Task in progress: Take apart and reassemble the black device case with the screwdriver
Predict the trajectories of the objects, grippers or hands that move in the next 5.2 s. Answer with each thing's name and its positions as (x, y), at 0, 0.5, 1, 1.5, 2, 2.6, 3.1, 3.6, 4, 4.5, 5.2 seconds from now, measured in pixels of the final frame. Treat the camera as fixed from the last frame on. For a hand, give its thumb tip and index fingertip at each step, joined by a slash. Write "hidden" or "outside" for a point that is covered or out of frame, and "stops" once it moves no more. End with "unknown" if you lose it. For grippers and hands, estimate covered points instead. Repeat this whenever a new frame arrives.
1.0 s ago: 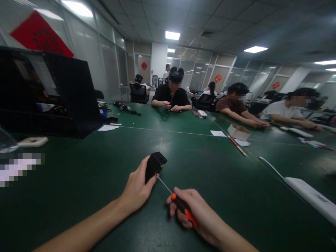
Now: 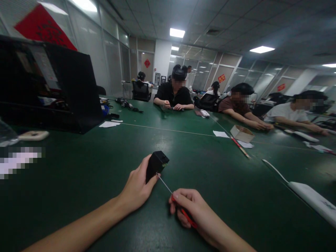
orange and black screwdriver: (176, 202) (177, 200) (176, 201) (177, 201) (176, 195) (169, 191) (171, 197) (168, 197) (166, 192) (175, 188) (183, 182)
black device case with green circuit board: (159, 165) (158, 164) (157, 164) (157, 164) (151, 166) (147, 161) (148, 162) (144, 164) (150, 167) (149, 183) (154, 185)
flat black case cover: (152, 165) (152, 165) (151, 165) (151, 165) (151, 163) (147, 159) (151, 161) (143, 160) (150, 165) (151, 178) (154, 180)
left hand: (158, 173)/(156, 156) (158, 172)/(155, 155) (157, 172)/(154, 155) (157, 172)/(155, 155) (154, 163)/(154, 157) (151, 157)/(150, 155) (154, 163)/(148, 152) (142, 154)/(145, 157) (147, 158)/(150, 156) (146, 182)/(150, 170) (154, 187)/(156, 174)
right hand: (172, 190)/(170, 203) (171, 192)/(170, 203) (172, 189)/(169, 203) (172, 187)/(170, 204) (170, 197)/(168, 195) (173, 201)/(162, 188) (175, 205)/(163, 190) (165, 192)/(157, 186) (169, 201)/(160, 188) (181, 194)/(172, 187) (192, 185)/(181, 181)

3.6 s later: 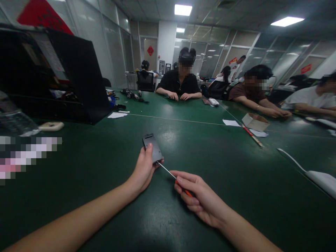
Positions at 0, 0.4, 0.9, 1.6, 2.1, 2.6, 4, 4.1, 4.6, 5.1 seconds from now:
orange and black screwdriver: (179, 182) (176, 177) (185, 175) (193, 169) (192, 174) (193, 173) (191, 164) (193, 166) (181, 163) (181, 163)
black device case with green circuit board: (153, 152) (159, 154) (159, 169) (164, 171) (168, 173) (172, 180) (172, 179) (172, 179) (174, 175) (181, 172)
flat black case cover: (152, 148) (160, 152) (161, 165) (165, 166) (169, 168) (172, 174) (155, 144) (153, 144) (153, 143) (169, 150)
left hand: (151, 142)/(155, 145) (157, 145)/(160, 144) (156, 168)/(160, 157) (165, 173)/(166, 161) (168, 175)/(172, 162) (172, 183)/(177, 169) (152, 142)/(163, 142) (151, 142)/(162, 141) (151, 141)/(163, 140) (165, 160)/(172, 148)
right hand: (176, 177)/(167, 172) (180, 185)/(170, 174) (192, 179)/(182, 174) (202, 172)/(191, 167) (191, 178)/(186, 172) (196, 173)/(187, 167) (192, 168)/(189, 164) (188, 177)/(186, 164) (180, 186)/(180, 167) (189, 185)/(192, 171)

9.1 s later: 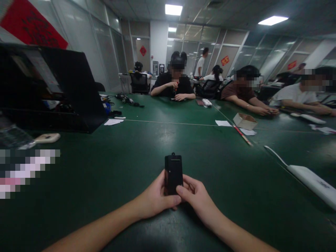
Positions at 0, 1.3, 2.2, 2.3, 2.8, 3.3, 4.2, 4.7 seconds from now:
orange and black screwdriver: hidden (194, 172) (193, 180) (193, 178) (193, 175) (192, 170) (193, 169) (192, 172)
black device case with green circuit board: (173, 176) (161, 161) (155, 167) stops
flat black case cover: (175, 174) (161, 158) (158, 166) stops
left hand: (182, 198)/(180, 176) (167, 167)/(166, 165) (162, 176)/(159, 172) stops
right hand: (175, 188)/(167, 180) (201, 174)/(194, 166) (205, 179)/(202, 171) (205, 177)/(202, 170) (204, 171)/(203, 167) (205, 162)/(202, 166) (204, 158)/(202, 166) (206, 168)/(202, 164)

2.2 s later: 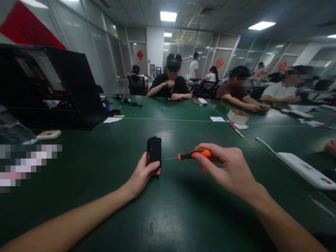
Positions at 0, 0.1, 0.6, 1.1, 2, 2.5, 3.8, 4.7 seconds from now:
orange and black screwdriver: (186, 156) (186, 155) (186, 154) (186, 151) (187, 152) (186, 153) (186, 163) (188, 165)
black device case with green circuit board: (153, 154) (153, 154) (153, 154) (152, 154) (153, 156) (153, 154) (157, 160) (159, 160)
flat black case cover: (155, 153) (155, 153) (155, 153) (156, 153) (157, 154) (155, 153) (158, 156) (160, 158)
right hand: (196, 156)/(194, 151) (197, 155)/(195, 150) (196, 150)/(195, 149) (197, 144)/(195, 150) (196, 141)/(196, 150) (198, 149)/(195, 147) (190, 168)/(198, 149) (187, 166)/(202, 150)

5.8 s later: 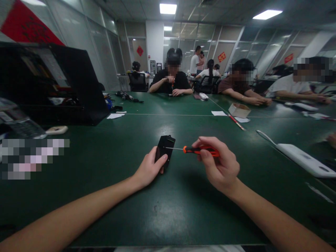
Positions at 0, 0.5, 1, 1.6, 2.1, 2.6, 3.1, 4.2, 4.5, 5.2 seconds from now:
orange and black screwdriver: (190, 150) (185, 149) (185, 153) (185, 154) (184, 153) (178, 155) (180, 150) (192, 151) (195, 153) (184, 162)
black device case with green circuit board: (164, 153) (159, 146) (160, 147) (161, 147) (162, 150) (166, 152) (166, 156) (170, 168) stops
flat black case cover: (165, 151) (161, 145) (161, 145) (162, 146) (163, 147) (166, 149) (166, 152) (170, 163) stops
left hand: (168, 154)/(165, 156) (164, 150)/(160, 151) (164, 152)/(160, 151) (165, 152)/(160, 149) (165, 150)/(165, 152) (168, 154)/(171, 149) (168, 159)/(164, 143) (174, 169)/(174, 161) stops
right hand: (201, 152)/(197, 143) (189, 151)/(182, 149) (183, 156)/(181, 152) (181, 156)/(182, 156) (177, 158)/(181, 156) (170, 167)/(171, 159) (178, 156)/(177, 154) (197, 151)/(194, 153) (200, 153)/(199, 156) (186, 163)/(185, 167)

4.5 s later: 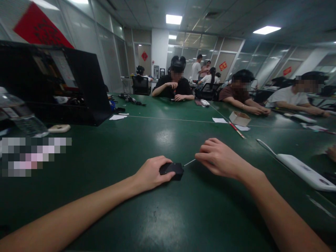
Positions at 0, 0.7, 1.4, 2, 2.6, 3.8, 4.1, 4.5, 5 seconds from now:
orange and black screwdriver: (197, 159) (187, 168) (180, 164) (180, 167) (190, 161) (190, 178) stops
black device case with green circuit board: (171, 173) (171, 171) (169, 175) (169, 175) (170, 175) (168, 174) (168, 172) (168, 170) (166, 159)
flat black case cover: (171, 168) (171, 166) (169, 170) (170, 170) (171, 170) (174, 167) (176, 163) (178, 157) (178, 151)
left hand: (174, 173)/(174, 166) (174, 173)/(174, 163) (168, 180)/(173, 164) (165, 179)/(171, 165) (166, 178)/(171, 165) (166, 170)/(170, 162) (166, 176)/(170, 152) (166, 175)/(170, 154) (160, 152)/(163, 142)
right hand: (201, 159)/(200, 162) (187, 168)/(186, 173) (186, 167)/(178, 163) (182, 169)/(173, 166) (189, 164)/(190, 163) (177, 179)/(176, 167) (180, 168)/(178, 161) (186, 151)/(190, 165) (186, 152)/(180, 153)

